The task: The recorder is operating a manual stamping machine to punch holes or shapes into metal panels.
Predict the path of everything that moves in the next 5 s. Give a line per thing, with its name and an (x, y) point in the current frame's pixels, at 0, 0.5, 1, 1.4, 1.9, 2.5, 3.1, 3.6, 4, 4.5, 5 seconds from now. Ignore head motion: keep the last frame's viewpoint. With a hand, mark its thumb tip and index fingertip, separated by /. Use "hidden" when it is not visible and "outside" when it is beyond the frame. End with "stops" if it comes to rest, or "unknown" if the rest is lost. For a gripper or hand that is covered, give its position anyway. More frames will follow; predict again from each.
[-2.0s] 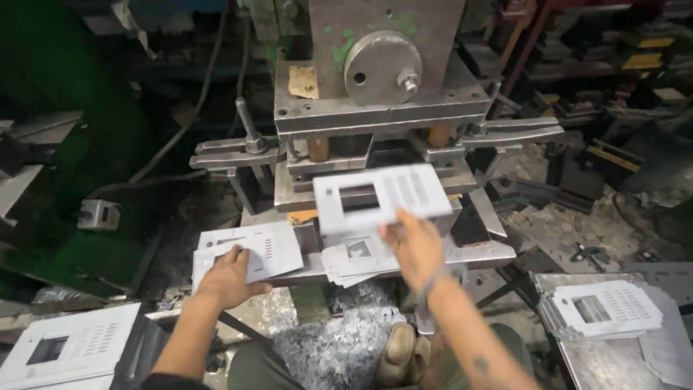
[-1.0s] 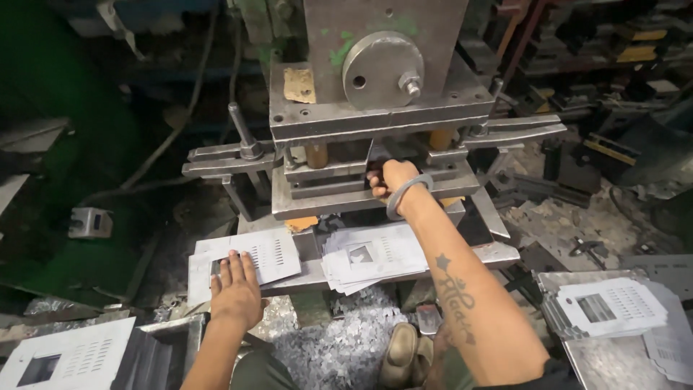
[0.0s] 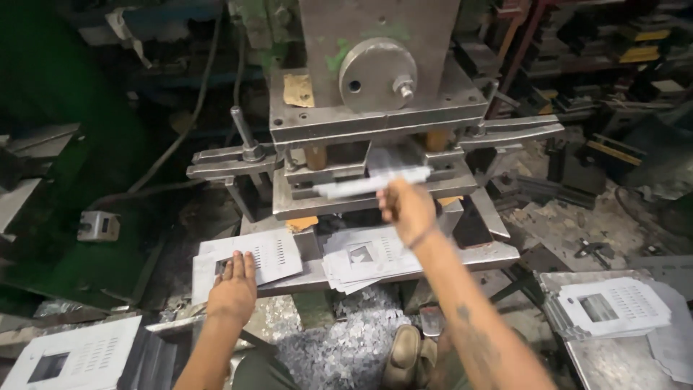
white slotted metal panel: (371, 182) (377, 248) (377, 248) (377, 248) (377, 248) (377, 248) (377, 248) hidden hidden hidden hidden
white slotted metal panel: (248, 262) (250, 281) (349, 306) (376, 176) (373, 169) (373, 169) (378, 170) (384, 249) (378, 247) stops
white slotted metal panel: hidden (248, 255) (248, 255) (248, 255) (248, 255) (248, 255) (248, 255) (245, 260) (254, 298) (368, 281) (377, 163)
left hand: (243, 282)/(244, 251) (237, 315)/(238, 289) (316, 327)/(314, 287) (275, 303)/(254, 252) (275, 316)/(254, 253) (269, 309)/(253, 250) (234, 280)/(260, 251) (231, 284)/(250, 257) (245, 319)/(251, 292) (287, 286)/(262, 254) (296, 309)/(248, 245)
right hand: (392, 185)/(387, 190) (392, 290)/(387, 300) (375, 306)/(369, 302) (406, 183)/(399, 187) (387, 164)/(378, 165) (387, 167)/(378, 169) (391, 164)/(383, 163) (405, 271)/(399, 281) (374, 312)/(364, 316) (389, 285)/(383, 282) (393, 185)/(385, 190)

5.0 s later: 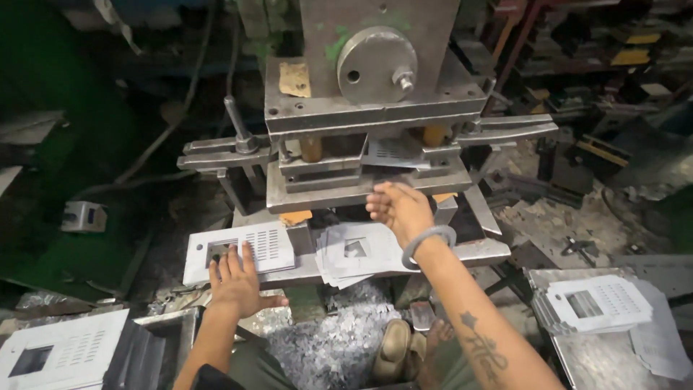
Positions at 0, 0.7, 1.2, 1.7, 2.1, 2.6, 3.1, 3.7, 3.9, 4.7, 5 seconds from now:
white slotted metal panel: (374, 160) (370, 168) (370, 169) (371, 170) (374, 180) (374, 246) stops
white slotted metal panel: (239, 251) (239, 251) (239, 251) (239, 251) (239, 251) (243, 245) (317, 306) (373, 167) stops
left hand: (289, 308)/(241, 242) (289, 304)/(241, 243) (290, 303)/(242, 241) (286, 301)/(242, 240) (269, 291)/(241, 242) (229, 274)/(239, 249) (306, 347)/(311, 315) (277, 306)/(240, 245) (279, 314)/(239, 247) stops
right hand: (389, 184)/(381, 189) (385, 167)/(375, 167) (386, 165)/(376, 166) (388, 168)/(379, 165) (398, 187)/(392, 196) (400, 283)/(392, 294) (343, 324)/(335, 319) (403, 189)/(396, 191) (389, 184)/(377, 187) (387, 167)/(379, 167) (385, 164)/(377, 166)

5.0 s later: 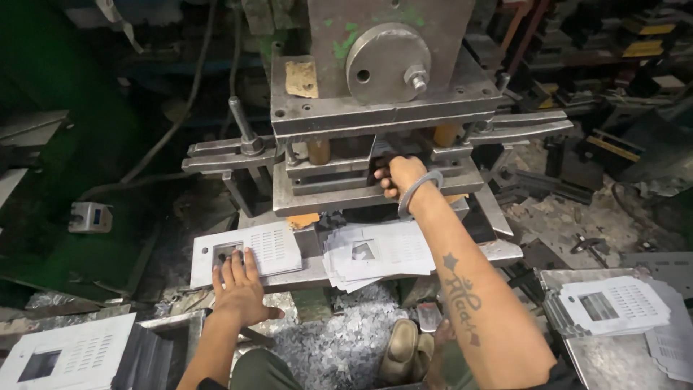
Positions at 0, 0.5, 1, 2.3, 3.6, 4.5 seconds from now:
white slotted metal panel: (378, 168) (380, 169) (391, 217) (379, 249) stops
white slotted metal panel: (247, 252) (247, 252) (247, 252) (385, 211) (377, 166) (383, 164)
left hand: (285, 316)/(242, 249) (285, 316)/(242, 248) (259, 308)/(244, 244) (280, 276)/(242, 237) (294, 300)/(245, 242) (265, 295)/(248, 242)
right hand: (391, 164)/(382, 166) (394, 166)/(384, 164) (421, 236)/(413, 239) (402, 218)/(398, 215) (387, 162)/(379, 165) (392, 166)/(393, 172)

